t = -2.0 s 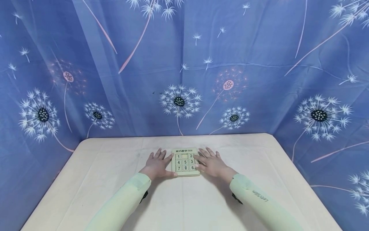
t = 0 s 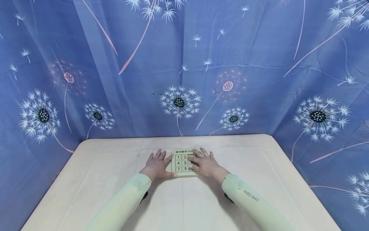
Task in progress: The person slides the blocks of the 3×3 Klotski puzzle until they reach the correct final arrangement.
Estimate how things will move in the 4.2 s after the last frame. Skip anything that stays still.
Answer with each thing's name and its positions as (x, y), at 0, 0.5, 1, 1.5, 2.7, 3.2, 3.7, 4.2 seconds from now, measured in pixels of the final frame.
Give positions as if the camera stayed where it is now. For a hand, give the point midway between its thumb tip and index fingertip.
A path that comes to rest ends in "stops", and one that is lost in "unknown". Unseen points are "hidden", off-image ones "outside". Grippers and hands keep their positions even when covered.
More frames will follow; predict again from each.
right hand: (190, 161) (190, 162) (194, 165) (196, 169) (194, 165) unknown

